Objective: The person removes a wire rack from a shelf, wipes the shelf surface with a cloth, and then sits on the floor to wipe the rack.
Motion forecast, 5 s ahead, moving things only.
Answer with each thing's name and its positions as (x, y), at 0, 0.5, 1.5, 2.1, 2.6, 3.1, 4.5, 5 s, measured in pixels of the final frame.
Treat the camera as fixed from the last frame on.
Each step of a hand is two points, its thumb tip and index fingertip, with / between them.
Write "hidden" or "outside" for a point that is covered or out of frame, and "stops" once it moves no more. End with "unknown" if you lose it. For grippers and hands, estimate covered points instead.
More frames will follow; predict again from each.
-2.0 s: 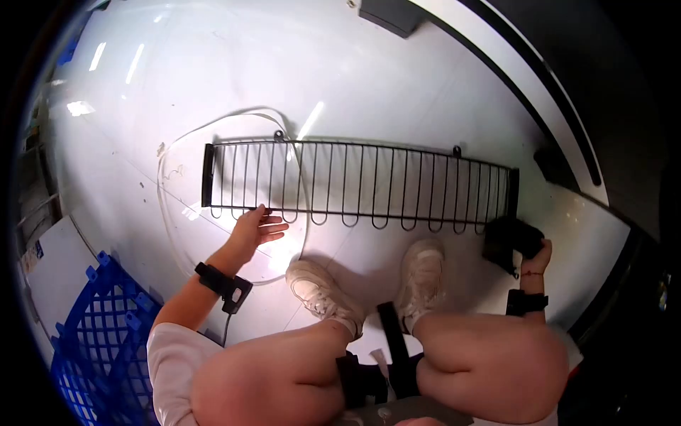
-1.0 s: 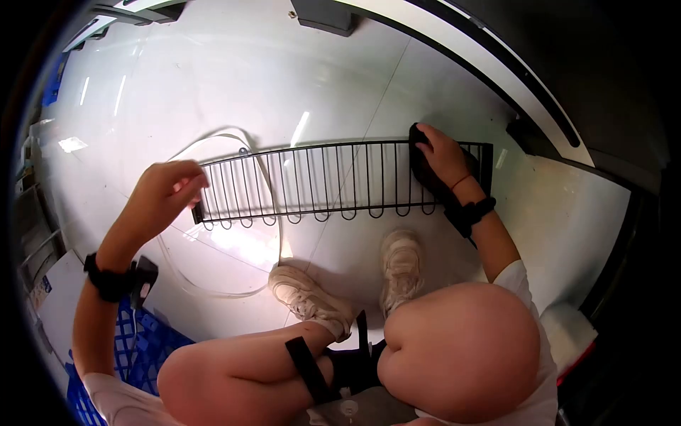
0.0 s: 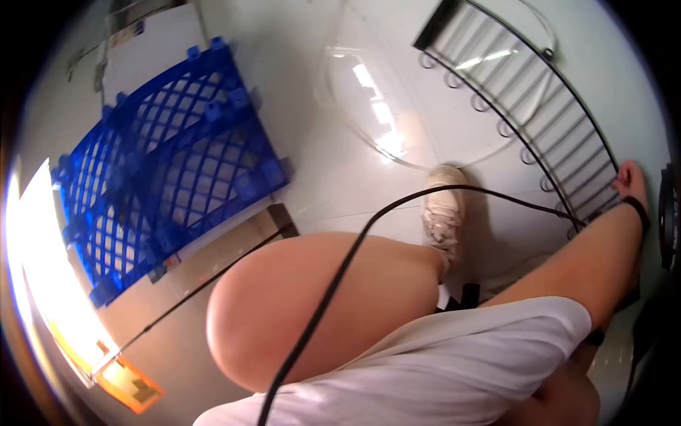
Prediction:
black wire rack: (569, 160) (564, 130) (573, 154) (575, 160) (575, 161) (572, 160) (568, 153) (565, 148)
dark olive cleaning cloth: (628, 285) (626, 264) (630, 270) (617, 283) (618, 293) (572, 321) (592, 307) (598, 296)
left hand: (620, 194)/(617, 191) (628, 177)/(628, 175) (611, 188)/(630, 177) stops
right hand: (620, 179)/(626, 172) (647, 258)/(651, 256) (644, 261)/(653, 255) (632, 289)/(646, 283) (639, 298)/(649, 291) (582, 335)/(594, 328) (588, 282)/(603, 266) (579, 248)/(579, 227)

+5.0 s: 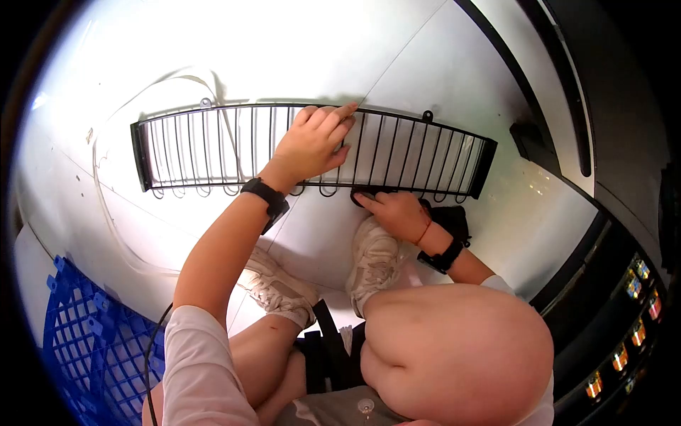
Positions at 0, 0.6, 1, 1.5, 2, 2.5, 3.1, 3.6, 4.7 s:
dark olive cleaning cloth: (438, 216) (415, 203) (447, 170) (475, 167) (444, 192) (412, 181) (372, 166) (373, 167) (283, 165)
left hand: (347, 144)/(355, 118) (380, 118)/(370, 113) (434, 176)/(443, 143) (454, 199)/(453, 184) (426, 241)/(429, 213) (425, 170)/(432, 171) (416, 144)/(428, 130) (384, 140)/(390, 116) (252, 132)/(240, 109)
right hand: (381, 206)/(362, 195) (426, 212)/(418, 205) (455, 179)/(475, 161) (477, 169)/(509, 153) (470, 176)/(478, 182) (440, 186)/(437, 167) (449, 126)/(449, 110) (442, 128)/(441, 119) (444, 128)/(440, 116)

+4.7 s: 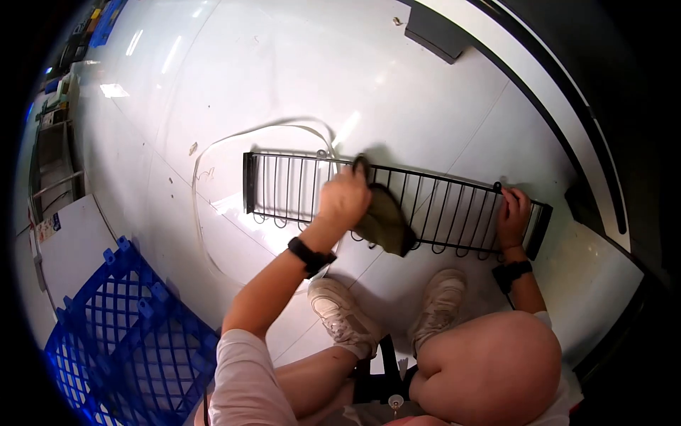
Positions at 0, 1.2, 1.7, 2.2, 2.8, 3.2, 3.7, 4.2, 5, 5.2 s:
dark olive cleaning cloth: (381, 216) (346, 210) (344, 215) (292, 202) (278, 208) (275, 219) (273, 244) (275, 249) (285, 255) (284, 254)
left hand: (359, 185)/(350, 163) (326, 175)/(316, 155) (327, 187)/(322, 165) (268, 172)/(257, 158) (256, 176)/(247, 163) (254, 206)/(244, 193) (258, 215)/(252, 200) (263, 241)/(255, 223) (271, 235)/(262, 227) (267, 232)/(261, 228)

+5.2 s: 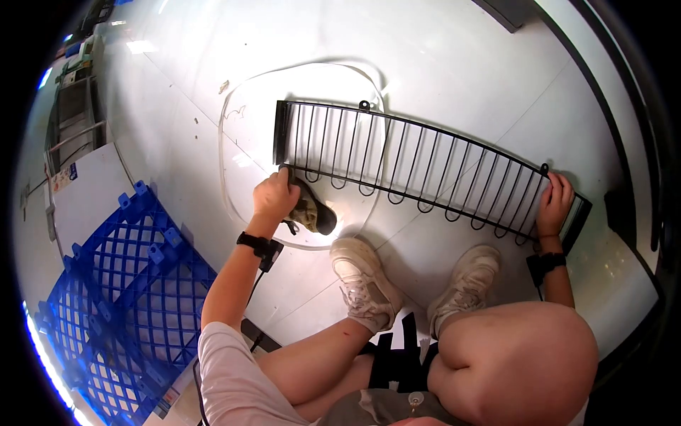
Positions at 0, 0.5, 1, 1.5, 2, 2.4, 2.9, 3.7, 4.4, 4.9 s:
black wire rack: (424, 164) (424, 164) (426, 165) (424, 164) (425, 165) (426, 165) (426, 165) (431, 168) (461, 168) (461, 168)
dark olive cleaning cloth: (309, 207) (301, 206) (282, 197) (284, 194) (320, 210) (322, 212) (323, 204) (345, 195) (547, 237) (559, 258)
left hand: (293, 180)/(287, 176) (287, 174)/(292, 174) (299, 190)/(296, 181) (311, 191)/(309, 179) (308, 175)/(317, 175) (315, 193)/(311, 184) (342, 198)/(336, 190) (379, 217)/(380, 204) (547, 203)/(560, 209) (565, 244)/(567, 244)

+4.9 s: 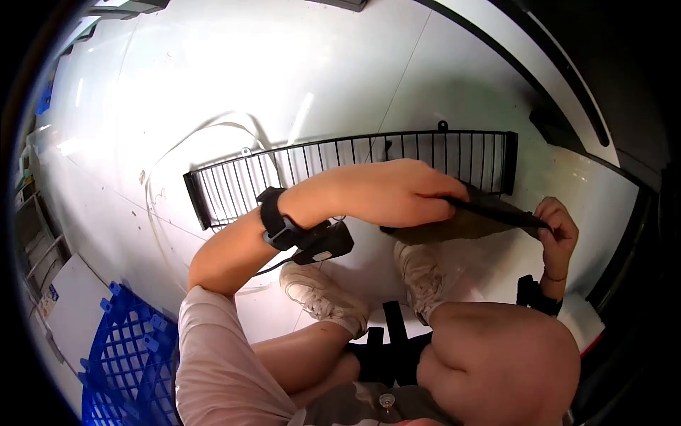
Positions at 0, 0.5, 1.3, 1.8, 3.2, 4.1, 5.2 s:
black wire rack: (347, 166) (347, 166) (365, 171) (366, 170) (371, 171) (380, 175) (367, 179)
dark olive cleaning cloth: (468, 216) (505, 240) (482, 161) (481, 181) (539, 170) (554, 179) (483, 141)
left hand: (450, 209)/(462, 204) (437, 250)/(442, 238) (380, 201)/(374, 143) (377, 199)/(375, 143) (348, 143)/(345, 138) (367, 219)/(367, 214) (383, 187)/(371, 144)
right hand: (537, 229)/(552, 231) (572, 214)/(570, 230) (448, 167)/(446, 140) (491, 176)/(485, 155) (558, 182)/(559, 172) (580, 204)/(578, 195) (450, 169)/(443, 158)

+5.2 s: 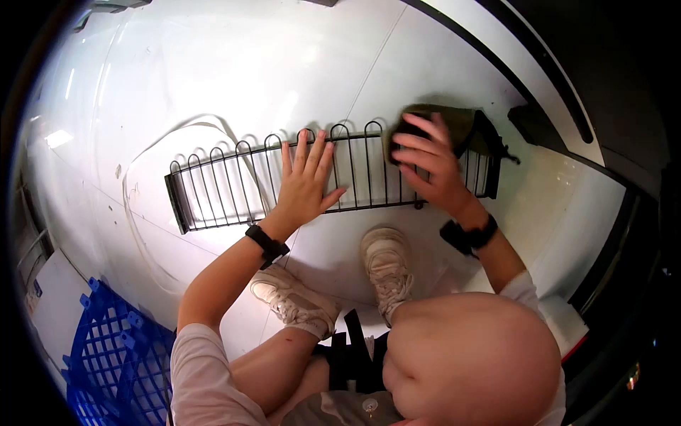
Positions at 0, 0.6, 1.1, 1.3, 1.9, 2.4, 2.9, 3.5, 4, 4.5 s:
black wire rack: (330, 176) (315, 176) (316, 177) (316, 178) hidden hidden hidden hidden (320, 176) (323, 177)
dark olive cleaning cloth: (449, 134) (436, 131) (435, 141) (433, 169) (440, 170) (437, 170) (439, 170) (437, 151) (429, 149) (422, 153)
right hand: (413, 164)/(404, 153) (379, 137)/(375, 128) (381, 166)/(378, 157) (389, 212)/(382, 205) (401, 215)/(388, 203) (396, 211)/(385, 198) (401, 211)/(396, 201) (388, 145)/(384, 131) (390, 133)/(390, 124) (385, 121)/(391, 124)

